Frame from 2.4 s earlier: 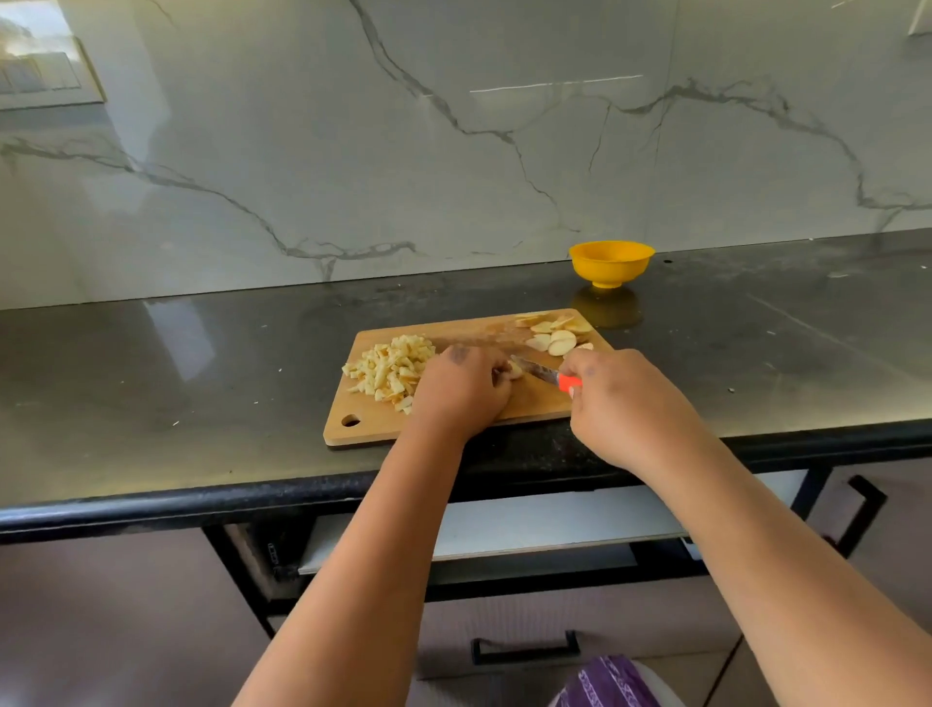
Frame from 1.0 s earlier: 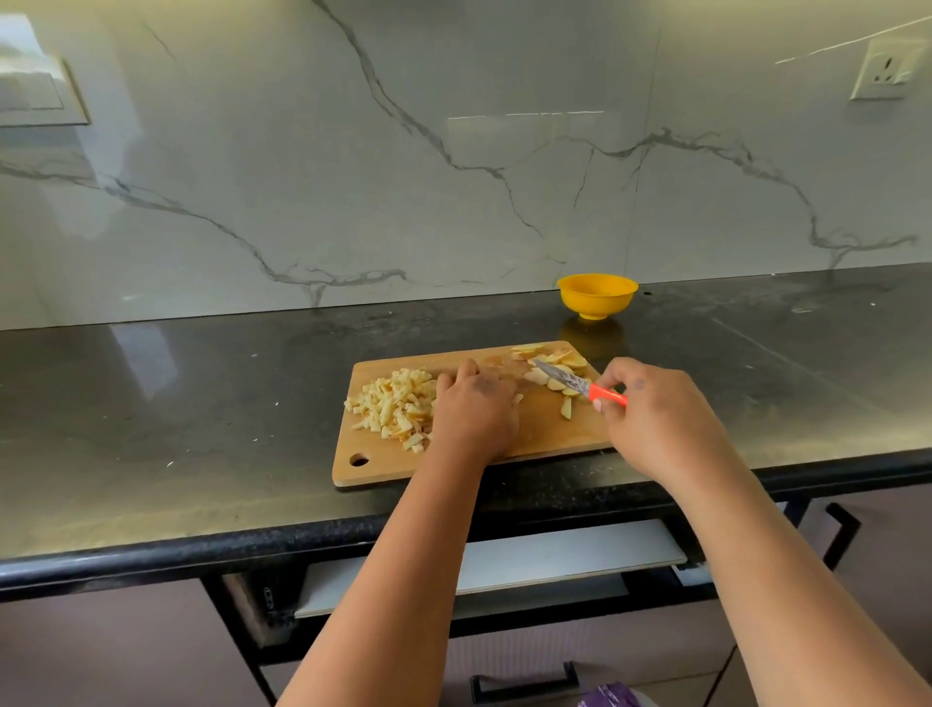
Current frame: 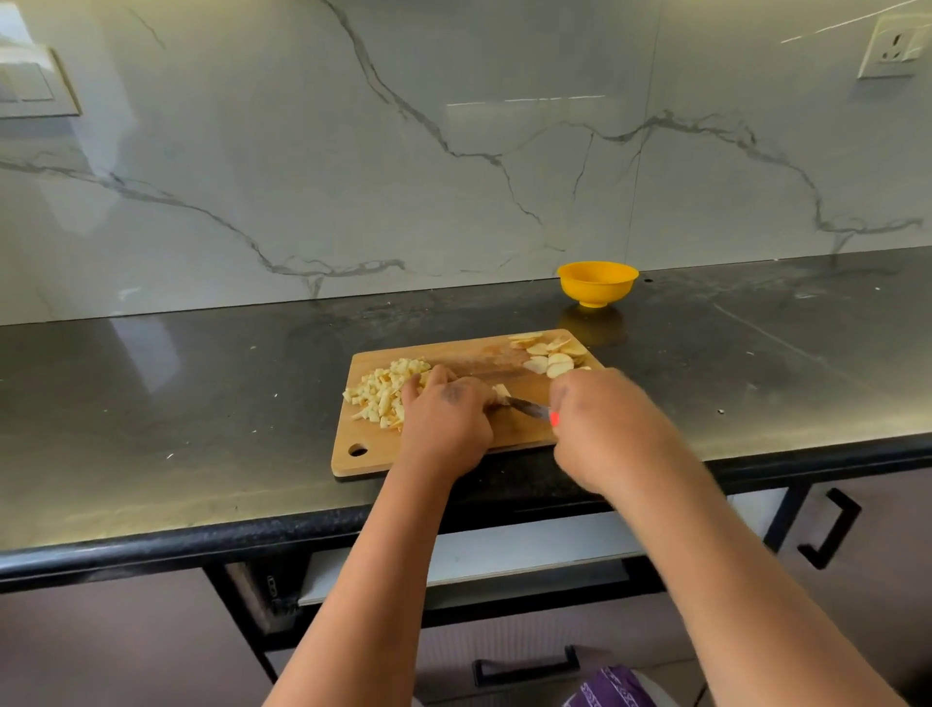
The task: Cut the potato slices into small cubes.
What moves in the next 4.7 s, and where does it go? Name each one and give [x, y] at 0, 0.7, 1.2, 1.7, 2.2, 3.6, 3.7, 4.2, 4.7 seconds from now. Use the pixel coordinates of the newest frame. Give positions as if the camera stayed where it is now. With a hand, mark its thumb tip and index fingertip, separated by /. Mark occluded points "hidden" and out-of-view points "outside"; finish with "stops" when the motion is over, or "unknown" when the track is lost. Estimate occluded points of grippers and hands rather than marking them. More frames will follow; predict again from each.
small knife with orange-red handle: [548, 414] [612, 369] [586, 366] [592, 360] [594, 356] [552, 414] [549, 413] [563, 410] [597, 422]
potato slice pieces: hidden hidden [551, 394] hidden hidden hidden hidden hidden [528, 394]
left hand: [469, 400]/[499, 397] [577, 387]/[554, 386] [519, 372]/[516, 376] [535, 383]/[520, 383] [527, 375]/[520, 380] [506, 408]/[522, 397] [505, 409]/[522, 400] [510, 404]/[522, 389] [511, 405]/[523, 388]
right hand: [570, 438]/[557, 417] [621, 369]/[619, 371] [592, 373]/[592, 365] [595, 369]/[595, 359] [598, 370]/[601, 353] [566, 428]/[556, 425] [565, 426]/[555, 425] [582, 418]/[571, 409] [613, 427]/[603, 420]

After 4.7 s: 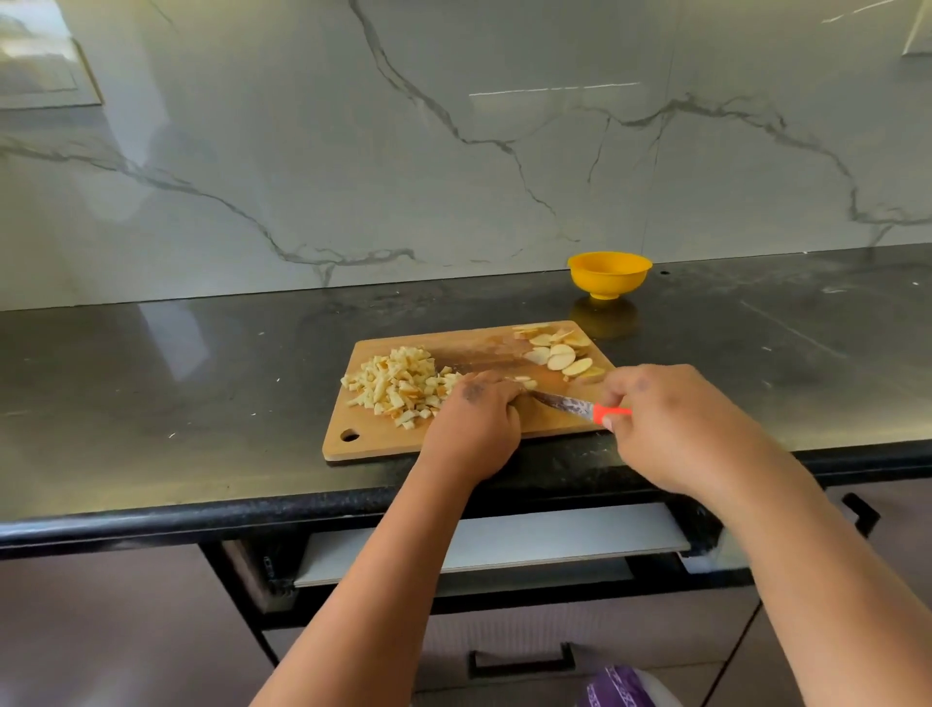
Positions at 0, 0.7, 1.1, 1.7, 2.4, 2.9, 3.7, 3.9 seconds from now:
small knife with orange-red handle: [591, 413] [586, 417] [539, 408] [599, 380] [581, 373] [606, 357] [620, 346] [607, 354]
left hand: [507, 395]/[521, 377] [495, 395]/[510, 395] [492, 391]/[506, 408] [526, 380]/[517, 364] [434, 348]/[455, 348] [481, 351]/[479, 357] [550, 333]/[543, 347] [537, 360]/[533, 365]
right hand: [607, 419]/[597, 411] [603, 428]/[605, 412] [561, 417]/[552, 417] [615, 379]/[618, 388] [589, 371]/[597, 374] [615, 358]/[620, 363] [628, 348]/[634, 349] [616, 353]/[620, 354]

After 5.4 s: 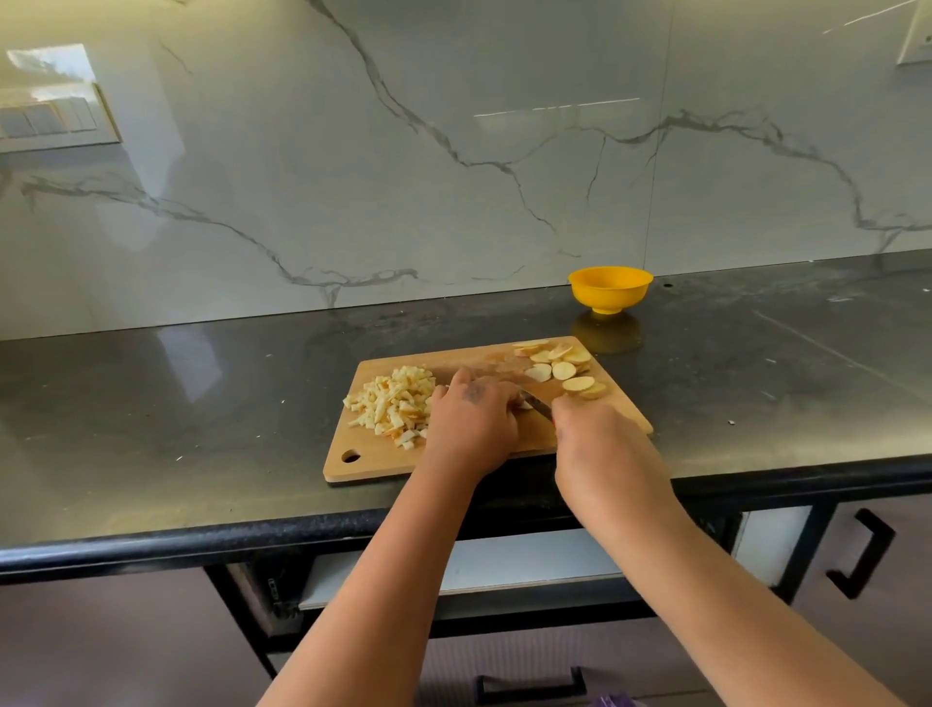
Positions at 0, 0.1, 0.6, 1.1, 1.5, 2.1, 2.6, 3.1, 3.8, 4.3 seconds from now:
small knife with orange-red handle: [548, 411] [540, 409] [556, 408] [584, 428] [567, 411] [558, 415] [547, 417] [614, 392] stops
left hand: [500, 399]/[520, 396] [499, 399]/[522, 397] [501, 400]/[520, 399] [499, 404]/[517, 404] [498, 407]/[515, 403] [500, 405]/[517, 400] [496, 408]/[515, 412] [504, 402]/[517, 401] [539, 410]/[532, 385] [524, 396]/[525, 390]
right hand: [571, 422]/[556, 425] [564, 421]/[551, 424] [571, 422]/[562, 405] [596, 434]/[590, 432] [584, 423]/[576, 409] [574, 424]/[565, 411] [564, 434]/[551, 428] [622, 392]/[624, 397] stops

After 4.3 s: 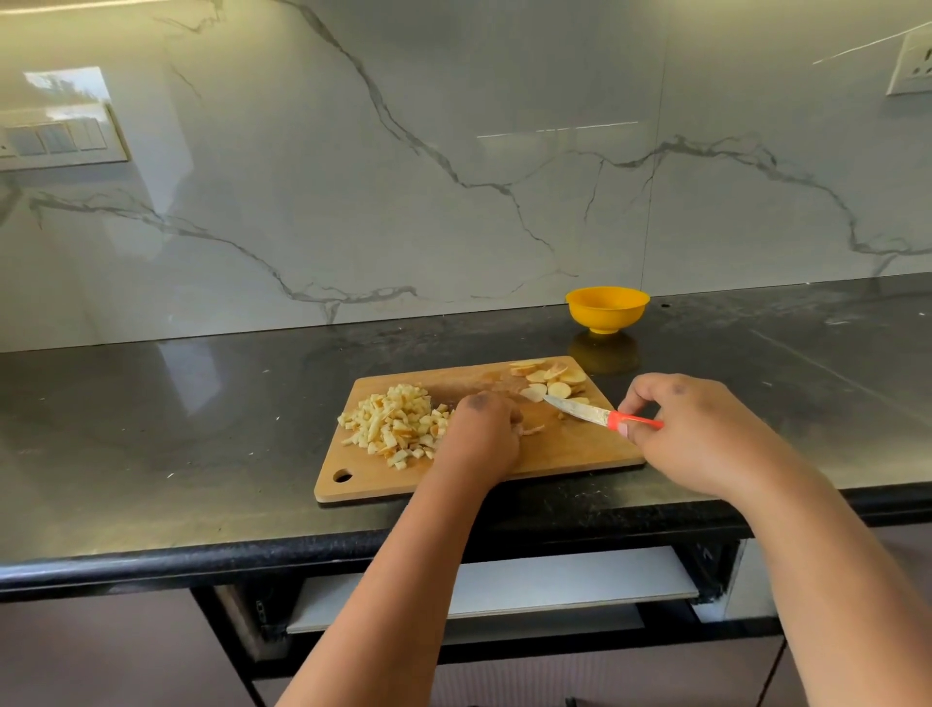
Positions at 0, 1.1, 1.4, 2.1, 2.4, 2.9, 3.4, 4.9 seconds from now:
small knife with orange-red handle: [607, 418] [564, 457] [544, 440] [549, 428] [527, 445] [601, 441] [607, 433] [564, 385]
potato slice pieces: [523, 429] [509, 425] [507, 426] [501, 426] [501, 429] [500, 422] hidden hidden
left hand: [519, 416]/[520, 410] [501, 412]/[506, 412] [492, 416]/[500, 418] [471, 425]/[481, 393] [476, 426]/[484, 405] [481, 413]/[474, 385] [536, 418]/[529, 417] [527, 413]/[527, 424]
right hand: [615, 414]/[617, 413] [586, 486]/[571, 466] [555, 452]/[554, 439] [560, 443]/[565, 420] [541, 460]/[532, 445] [619, 431]/[615, 448] [619, 432]/[618, 431] [574, 397]/[577, 398]

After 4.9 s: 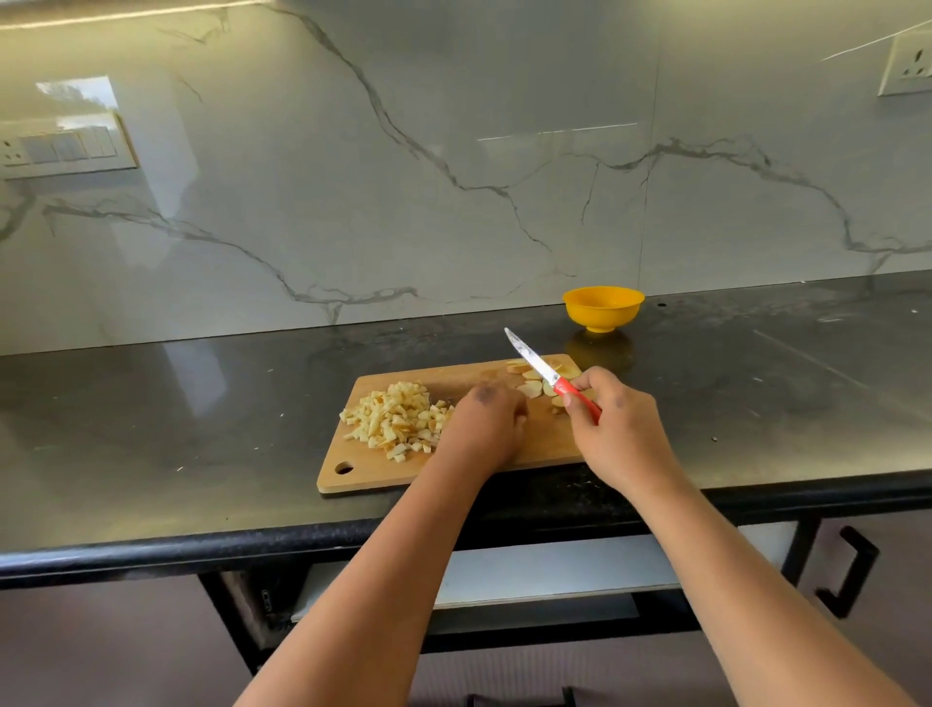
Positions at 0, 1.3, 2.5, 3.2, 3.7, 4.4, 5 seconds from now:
small knife with orange-red handle: [556, 380] [596, 357] [617, 343] [555, 407] [544, 435] [553, 424] [532, 439]
stack of potato slices: hidden [567, 401] [582, 398] [511, 419] stops
left hand: [522, 408]/[522, 418] [557, 404]/[571, 381] [597, 401]/[597, 394] [500, 421]/[508, 416] [486, 423]/[512, 414] [516, 427]/[505, 424] [488, 429]/[503, 427]
right hand: [565, 391]/[568, 393] [602, 364]/[598, 363] [623, 351]/[619, 350] [562, 414]/[559, 406] [552, 447]/[545, 440] [562, 429]/[565, 420] [541, 452]/[533, 441]

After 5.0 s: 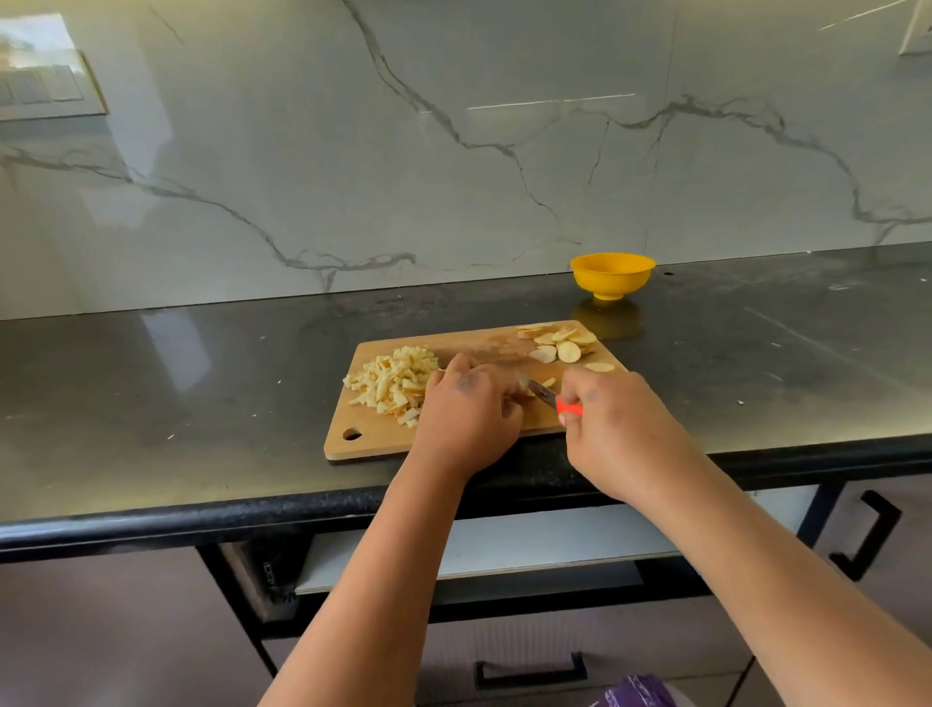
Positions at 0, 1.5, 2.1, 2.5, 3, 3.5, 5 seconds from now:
small knife with orange-red handle: [556, 401] [550, 406] [607, 388] [622, 386] [586, 397] [595, 397] [582, 390]
left hand: [506, 394]/[519, 391] [502, 399]/[507, 360] [505, 386]/[502, 365] [536, 379]/[511, 375] [546, 385]/[520, 370] [523, 379]/[526, 361] [521, 377]/[520, 369]
right hand: [566, 415]/[558, 403] [562, 420]/[554, 419] [612, 383]/[614, 388] [627, 379]/[631, 384] [596, 397]/[594, 392] [606, 394]/[602, 390] [592, 394]/[582, 368]

